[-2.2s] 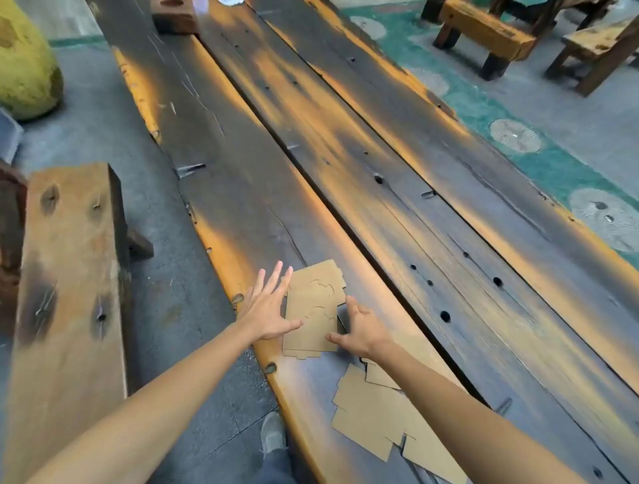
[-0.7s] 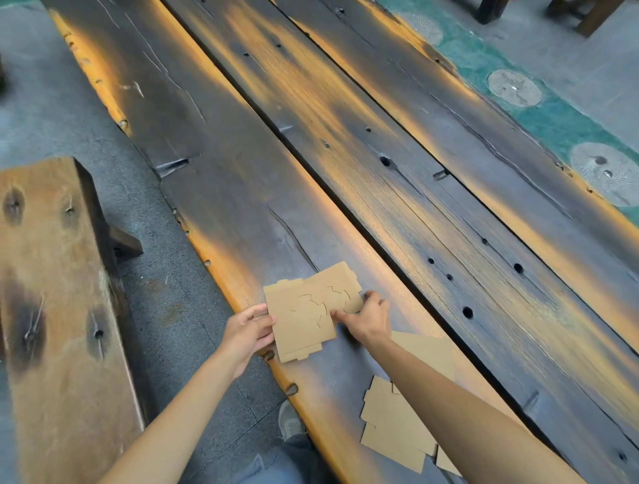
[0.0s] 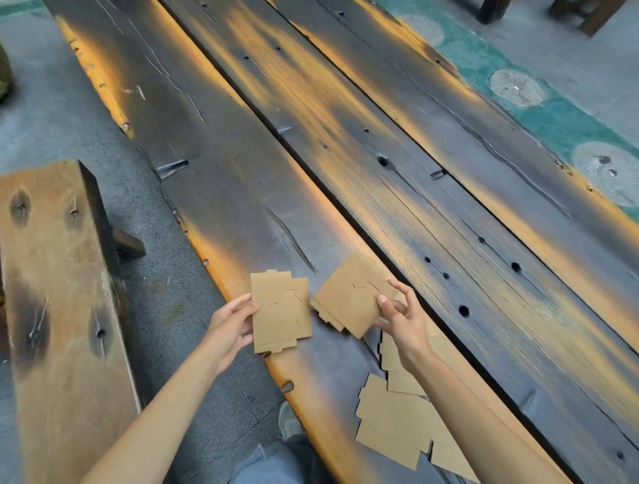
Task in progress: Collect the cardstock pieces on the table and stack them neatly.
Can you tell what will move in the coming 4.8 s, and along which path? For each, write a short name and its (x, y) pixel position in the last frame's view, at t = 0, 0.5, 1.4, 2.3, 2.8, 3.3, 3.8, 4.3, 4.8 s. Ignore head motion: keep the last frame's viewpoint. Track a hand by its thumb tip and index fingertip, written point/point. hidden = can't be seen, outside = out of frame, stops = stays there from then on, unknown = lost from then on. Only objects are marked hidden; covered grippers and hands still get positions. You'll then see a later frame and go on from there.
brown cardstock piece: (280, 311) (313, 377) hidden hidden hidden hidden hidden hidden hidden
brown cardstock piece: (353, 293) (352, 360) (342, 350) (354, 359) hidden hidden hidden hidden hidden
brown cardstock piece: (404, 361) (404, 361) (414, 359) (413, 338) (377, 355) (368, 357) (364, 358) (369, 367) (376, 366)
brown cardstock piece: (454, 454) (454, 454) (454, 454) (454, 454) (454, 454) (454, 454) (469, 440) (475, 437) (493, 420)
left hand: (258, 308)/(257, 294) (330, 343)/(337, 331) (328, 358)/(329, 338) (345, 359)/(342, 338) (352, 359)/(354, 336) (352, 368)/(351, 342) (352, 371)/(349, 345) (357, 379)/(354, 352) (363, 376)/(367, 355)
right hand: (380, 298)/(385, 283) (379, 343)/(385, 327) (414, 370)/(456, 376) (446, 370)/(442, 355) (410, 406)/(399, 386) (420, 412)/(406, 389) (442, 476)/(453, 402) (466, 471)/(462, 424) (514, 410)/(509, 407)

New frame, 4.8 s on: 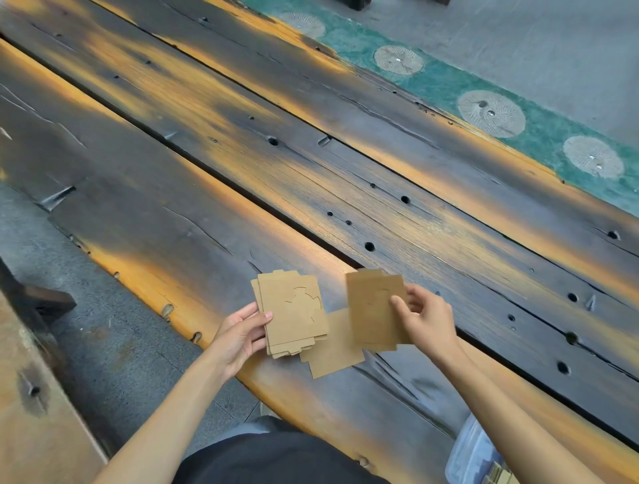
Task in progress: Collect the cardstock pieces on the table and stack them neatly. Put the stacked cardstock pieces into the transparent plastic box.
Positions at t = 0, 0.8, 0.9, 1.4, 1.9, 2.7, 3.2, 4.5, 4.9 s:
brown cardstock piece: (377, 309) (303, 312) (295, 309) (263, 307) (261, 306) hidden hidden hidden hidden
brown cardstock piece: (333, 345) (333, 345) (333, 345) (326, 340) (329, 327) (299, 317) (309, 323) outside outside
left hand: (274, 316)/(278, 301) (278, 325)/(289, 312) (273, 323)/(282, 310) (242, 322)/(249, 309) (242, 322)/(248, 308) (274, 325)/(283, 295) (293, 331)/(293, 300) (473, 458)/(470, 425) outside/(525, 459)
right hand: (396, 298)/(391, 297) (325, 298)/(335, 299) (338, 291)/(337, 303) (320, 344)/(363, 331) (353, 323)/(349, 322) (323, 351)/(313, 342) (338, 365)/(326, 344) outside/(546, 473) outside

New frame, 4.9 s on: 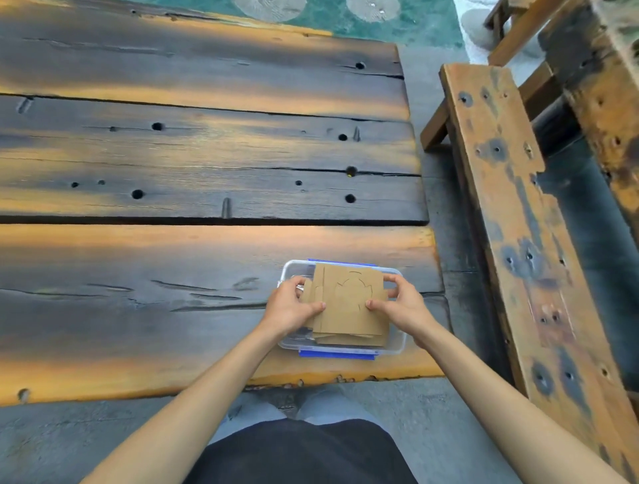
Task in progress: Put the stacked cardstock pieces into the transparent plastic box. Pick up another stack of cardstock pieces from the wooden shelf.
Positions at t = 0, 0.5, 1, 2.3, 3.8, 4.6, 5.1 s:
brown cardstock piece: (346, 301) (356, 311) (356, 313) (341, 350) hidden hidden hidden
left hand: (326, 304)/(315, 287) (336, 321)/(326, 304) (337, 321)/(325, 306) (181, 352)/(128, 315) unknown
right hand: (367, 304)/(378, 281) (378, 311)/(387, 293) (379, 309)/(386, 293) (186, 362)/(158, 284) unknown

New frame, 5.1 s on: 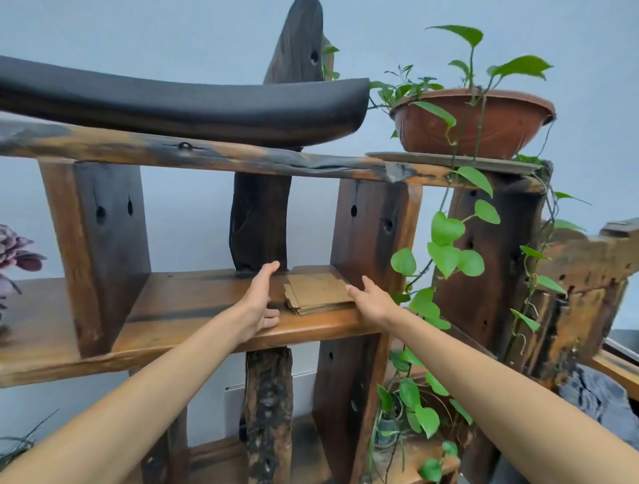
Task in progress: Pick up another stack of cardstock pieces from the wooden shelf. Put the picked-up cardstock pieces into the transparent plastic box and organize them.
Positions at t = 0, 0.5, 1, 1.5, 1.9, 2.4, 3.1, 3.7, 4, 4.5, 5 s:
stack of brown cardstock: (318, 291) (316, 292) (324, 298) (348, 302) (378, 335) (456, 381) outside hidden hidden hidden hidden
left hand: (279, 262)/(266, 274) (285, 267)/(269, 286) (301, 297)/(290, 299) (320, 312)/(319, 309) (349, 345)/(347, 341) (422, 390)/(423, 394) outside unknown
right hand: (348, 285)/(365, 277) (345, 281)/(353, 290) (352, 298)/(359, 306) (380, 299)/(385, 312) (423, 326)/(423, 358) (525, 380)/(521, 419) outside unknown

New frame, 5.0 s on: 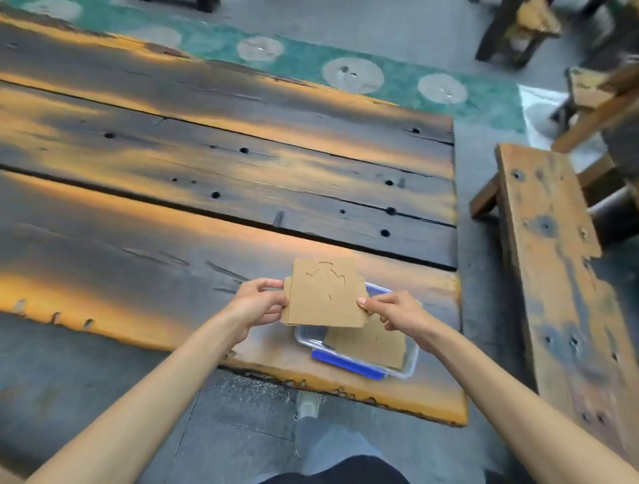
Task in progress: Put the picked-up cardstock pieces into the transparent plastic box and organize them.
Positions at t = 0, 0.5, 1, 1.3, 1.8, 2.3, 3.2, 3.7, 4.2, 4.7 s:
stack of brown cardstock: (326, 292) (373, 326) (370, 328) (367, 328) (369, 329) (369, 328) (370, 333) (376, 338) stops
left hand: (285, 303)/(285, 289) (333, 329)/(338, 315) (338, 322)/(342, 312) (354, 314)/(339, 300) (367, 320)/(354, 318) (366, 329)/(344, 323) (366, 322)/(345, 328) (370, 337)/(337, 339) (368, 340)/(338, 341) (371, 337)/(343, 333)
right hand: (359, 299)/(360, 317) (401, 343)/(417, 353) (398, 337)/(415, 350) (365, 312)/(369, 292) (359, 332)/(369, 316) (358, 330)/(372, 316) (360, 331)/(367, 311) (367, 341)/(375, 319) (372, 344)/(373, 316) (373, 344)/(367, 314)

